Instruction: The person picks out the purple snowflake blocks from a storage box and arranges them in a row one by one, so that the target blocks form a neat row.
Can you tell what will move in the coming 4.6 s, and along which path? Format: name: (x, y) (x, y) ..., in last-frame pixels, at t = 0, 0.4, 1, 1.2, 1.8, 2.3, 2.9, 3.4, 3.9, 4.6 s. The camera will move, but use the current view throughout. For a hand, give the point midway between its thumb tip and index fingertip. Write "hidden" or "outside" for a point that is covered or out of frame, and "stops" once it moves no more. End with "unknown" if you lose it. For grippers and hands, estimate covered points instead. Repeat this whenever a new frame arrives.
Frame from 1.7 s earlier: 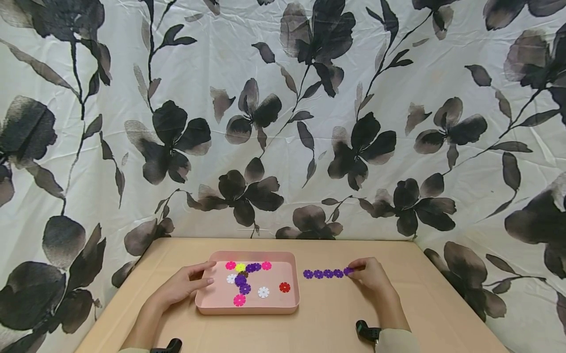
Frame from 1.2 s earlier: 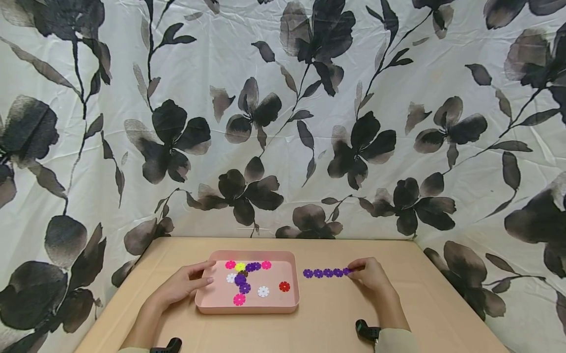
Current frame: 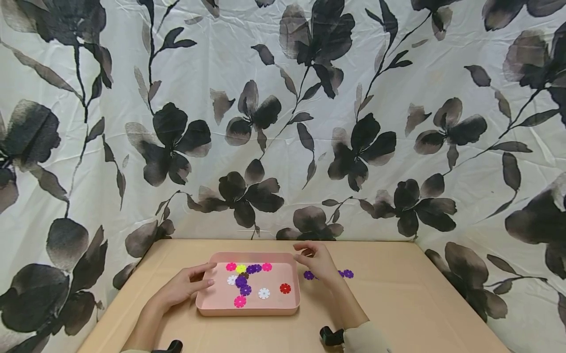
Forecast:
purple snowflake block: (257, 268) (257, 268) (257, 268) (257, 268) (256, 270) (256, 273) (259, 277) (268, 271) (286, 266) (314, 255)
right hand: (292, 253) (269, 260) (256, 265) (253, 268) (253, 273) (254, 277) (255, 280) (264, 274) (282, 267) (312, 256)

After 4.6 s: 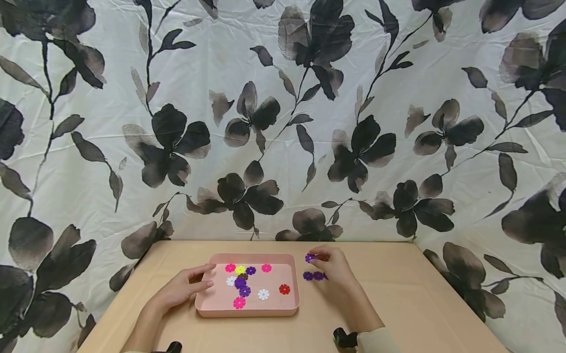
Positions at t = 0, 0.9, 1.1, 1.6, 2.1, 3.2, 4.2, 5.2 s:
purple snowflake block: (310, 258) (317, 266) (318, 266) (332, 262) (353, 266) (357, 273) stops
right hand: (309, 259) (317, 266) (318, 267) (332, 264) (353, 269) (358, 275) (311, 254) (252, 267)

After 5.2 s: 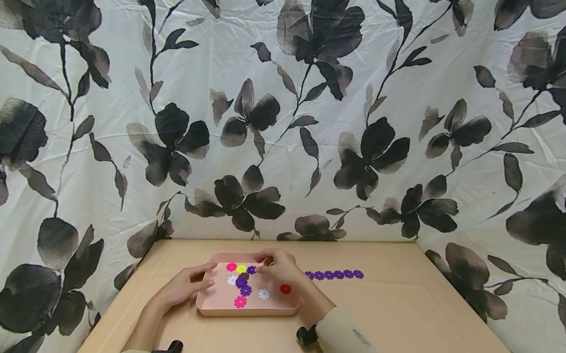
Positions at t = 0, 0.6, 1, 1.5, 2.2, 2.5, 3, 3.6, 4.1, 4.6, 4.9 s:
purple snowflake block: (241, 280) (241, 280) (241, 281) (241, 281) (247, 277) (257, 271) (276, 263) (309, 251) (322, 250) (344, 253) (354, 256)
right hand: (253, 266) (238, 277) (234, 284) (233, 285) (244, 279) (254, 273) (274, 265) (308, 252) (322, 251) (345, 253) (356, 258)

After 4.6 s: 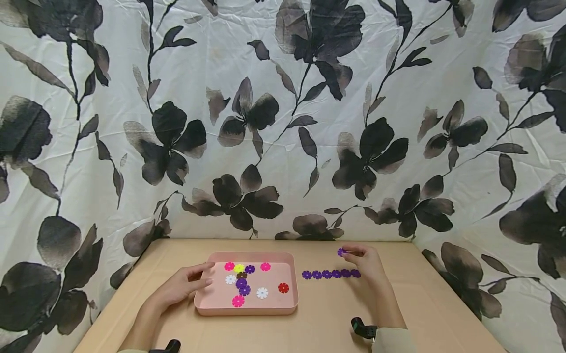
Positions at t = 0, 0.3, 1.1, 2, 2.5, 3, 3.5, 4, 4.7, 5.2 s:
purple snowflake block: (341, 252) (351, 256) (363, 264) (366, 272) stops
right hand: (343, 253) (353, 257) (363, 268) (367, 274) (367, 273) (363, 252) (342, 243) (309, 248) (282, 253) (265, 264)

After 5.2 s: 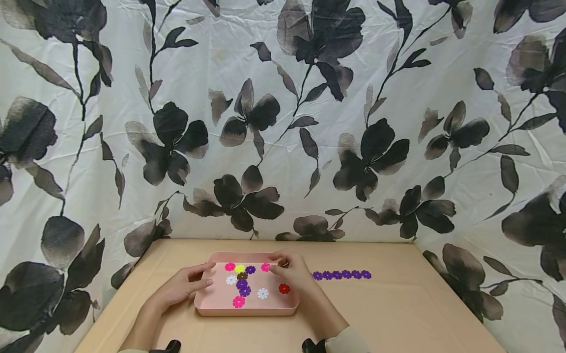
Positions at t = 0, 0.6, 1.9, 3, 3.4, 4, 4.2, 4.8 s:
purple snowflake block: (241, 284) (241, 284) (242, 285) (241, 287) (246, 284) (276, 266) (283, 262) (297, 261)
right hand: (266, 264) (244, 274) (237, 288) (236, 291) (240, 288) (273, 267) (280, 263) (295, 262)

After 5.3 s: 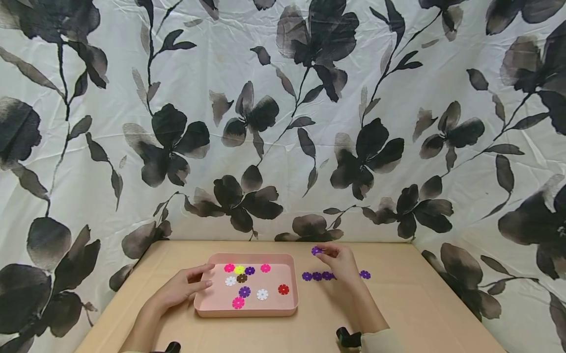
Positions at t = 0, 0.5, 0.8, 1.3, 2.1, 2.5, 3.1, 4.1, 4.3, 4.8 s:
purple snowflake block: (317, 251) (331, 254) (342, 255) (356, 258) (371, 268) (375, 272) (377, 279) (378, 284) stops
right hand: (315, 252) (332, 254) (343, 255) (359, 259) (374, 269) (378, 274) (381, 280) (354, 260) (338, 255) (300, 260)

